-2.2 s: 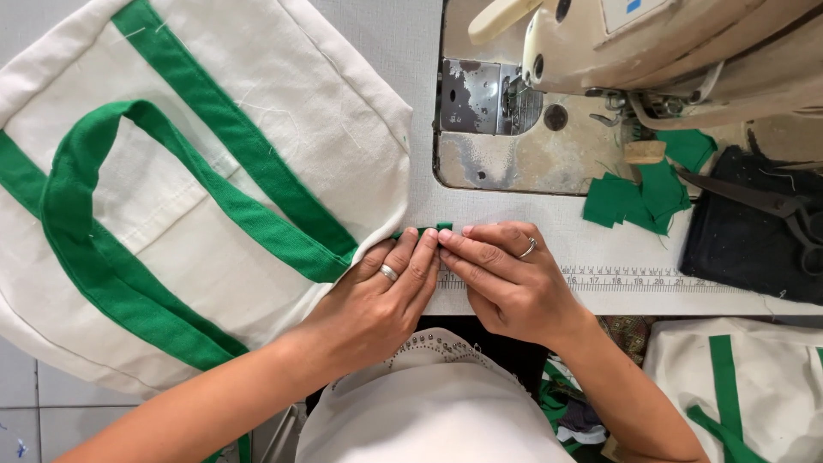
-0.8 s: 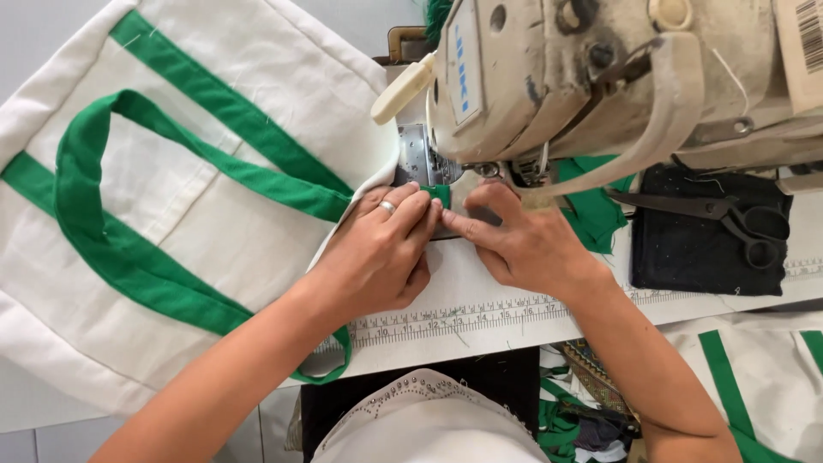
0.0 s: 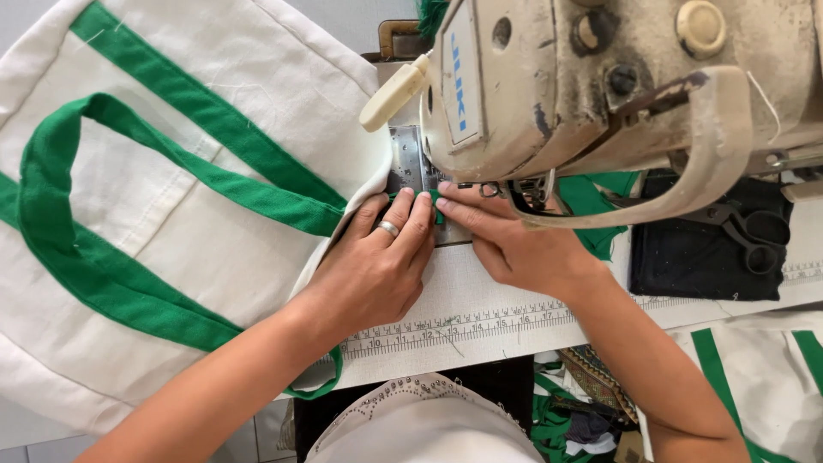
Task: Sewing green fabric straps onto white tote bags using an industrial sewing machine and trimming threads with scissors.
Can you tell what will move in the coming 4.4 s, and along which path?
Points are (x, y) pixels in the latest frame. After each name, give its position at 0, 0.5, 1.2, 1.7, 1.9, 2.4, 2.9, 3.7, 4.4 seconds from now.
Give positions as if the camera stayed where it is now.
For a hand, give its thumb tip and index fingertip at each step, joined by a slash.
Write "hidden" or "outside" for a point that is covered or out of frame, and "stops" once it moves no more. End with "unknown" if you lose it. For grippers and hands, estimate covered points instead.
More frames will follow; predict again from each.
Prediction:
white tote bag with green straps: (177, 193) (158, 201) (155, 183) (145, 183) (148, 174) (146, 173) (152, 168) stops
small green fabric piece: (436, 206) (430, 195) (426, 176) (422, 169) stops
left hand: (422, 265)/(436, 216) (421, 263)/(429, 201) (415, 244)/(421, 173) (413, 242)/(418, 170) (413, 245)/(424, 172) (411, 243)/(422, 171) (409, 239)/(418, 180) (411, 234)/(416, 177) (406, 238)/(422, 171)
right hand: (480, 223)/(431, 207) (461, 183)/(471, 153) (460, 187)/(459, 180) (451, 156)/(451, 146) (475, 166)/(475, 154) (499, 178)/(502, 161) (511, 166)/(517, 143) (514, 170)/(526, 140) (523, 179)/(538, 144)

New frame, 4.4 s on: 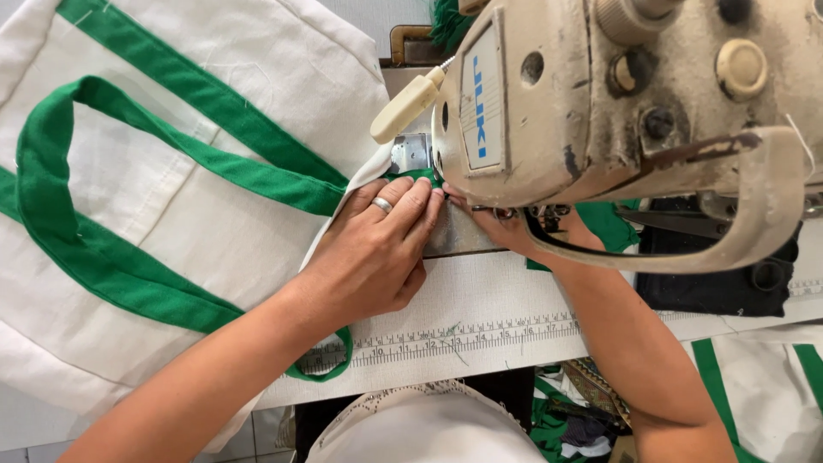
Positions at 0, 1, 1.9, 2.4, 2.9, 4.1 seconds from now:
left hand: (422, 254)/(442, 189) (429, 261)/(436, 195) (426, 263)/(430, 207) (434, 260)/(443, 202) (432, 259)/(440, 201) (430, 254)/(432, 196)
right hand: (535, 190)/(553, 155) (607, 196)/(661, 121) (792, 223)/(781, 214) (467, 215)/(441, 195) (473, 221)/(438, 195) (510, 259)/(478, 235)

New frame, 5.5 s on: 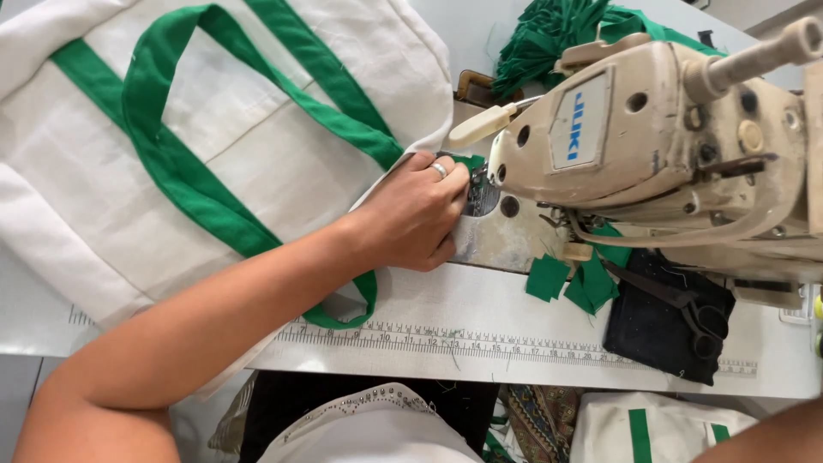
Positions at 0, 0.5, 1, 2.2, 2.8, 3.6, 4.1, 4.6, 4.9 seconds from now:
white tote bag with green straps: (229, 148) (190, 148) (130, 138) (100, 147) (100, 147) (119, 139) (109, 141) stops
large black scissors: (679, 300) (679, 300) (679, 300) (554, 416) (396, 260) (420, 279) (404, 255) (416, 254) (411, 253)
small green fabric piece: (475, 165) (452, 150) (404, 129) (406, 136) (385, 135) (408, 134) (413, 143) stops
left hand: (448, 235)/(454, 199) (436, 194)/(434, 166) (404, 137)/(409, 97) (393, 106)/(386, 111) (387, 109)/(373, 116) (420, 133)/(410, 87) (410, 127)/(414, 124) stops

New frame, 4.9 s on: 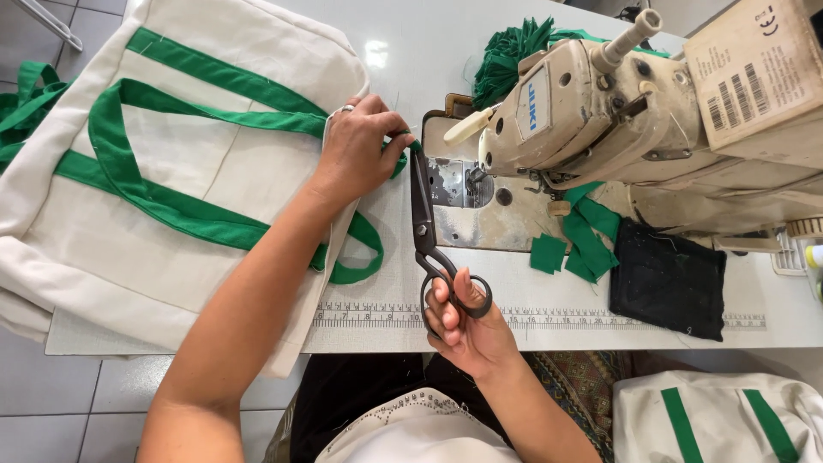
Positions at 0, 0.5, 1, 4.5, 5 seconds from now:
white tote bag with green straps: hidden hidden hidden (23, 227) outside
large black scissors: (423, 233) (419, 231) (534, 354) (678, 246) (678, 246)
small green fabric piece: (414, 145) (411, 137) (392, 86) hidden hidden
left hand: (407, 133)/(407, 133) (409, 127)/(403, 128) (353, 82)/(358, 50) outside outside
right hand: (462, 269)/(439, 296) (453, 274)/(436, 302) (564, 406)/(548, 394) unknown

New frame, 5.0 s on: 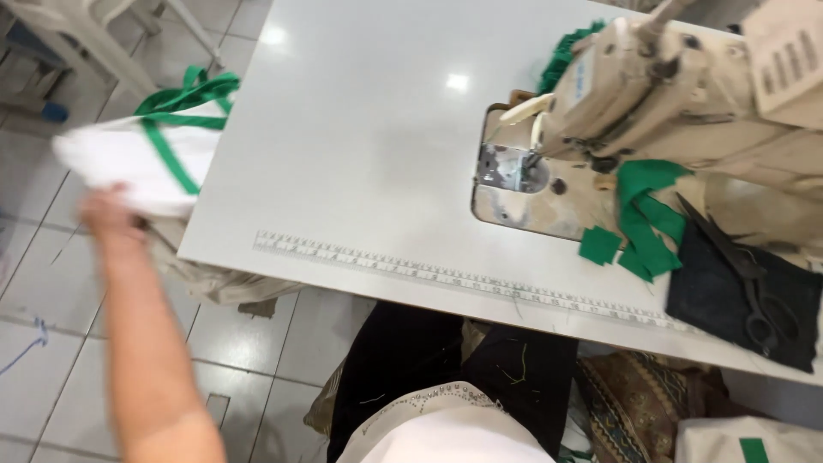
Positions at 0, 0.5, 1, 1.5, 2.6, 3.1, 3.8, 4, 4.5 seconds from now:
white tote bag with green straps: (144, 157) (265, 92) (324, 180) (324, 187) (291, 218) (302, 206) (438, 408) (473, 423) (307, 282)
left hand: (108, 179)/(129, 166) (162, 204)/(238, 156) (277, 190)/(264, 172) (305, 177)/(318, 203) (313, 282)/(264, 271) (333, 317)/(312, 257) (376, 399)/(395, 328) (427, 412)/(440, 388) (307, 193)/(163, 177)

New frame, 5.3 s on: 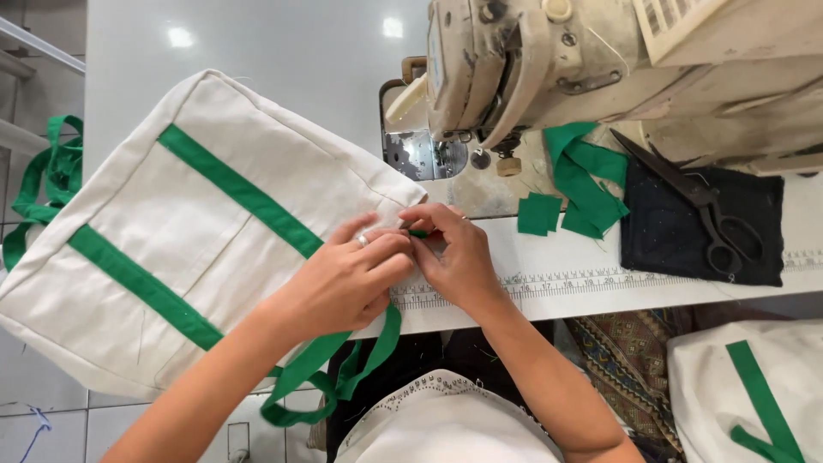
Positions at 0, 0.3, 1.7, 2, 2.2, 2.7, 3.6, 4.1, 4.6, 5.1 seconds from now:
white tote bag with green straps: (212, 238) (195, 249) (192, 255) (186, 247) (184, 247) (191, 234) (222, 226) (207, 224) (196, 221) (196, 217)
small green fabric piece: (536, 215) (536, 215) (538, 219) (444, 220) (426, 216) (415, 214) (418, 210) (426, 202) (426, 208) (425, 210)
left hand: (386, 280)/(395, 258) (385, 239)/(382, 214) (377, 214)/(378, 209) (364, 204)/(379, 184) (367, 208)/(386, 201) (381, 202)/(389, 202) (418, 194)/(428, 184) (420, 191)/(424, 181) (413, 189)/(419, 181) (423, 196)/(427, 184)
right hand: (405, 240)/(400, 218) (398, 233)/(399, 216) (558, 220)/(556, 217) (463, 219)/(460, 213) (446, 207)/(440, 204) (436, 206)/(430, 204) (458, 196)/(461, 180) (448, 195)/(446, 193) (444, 196)/(440, 188) (442, 210)/(445, 199)

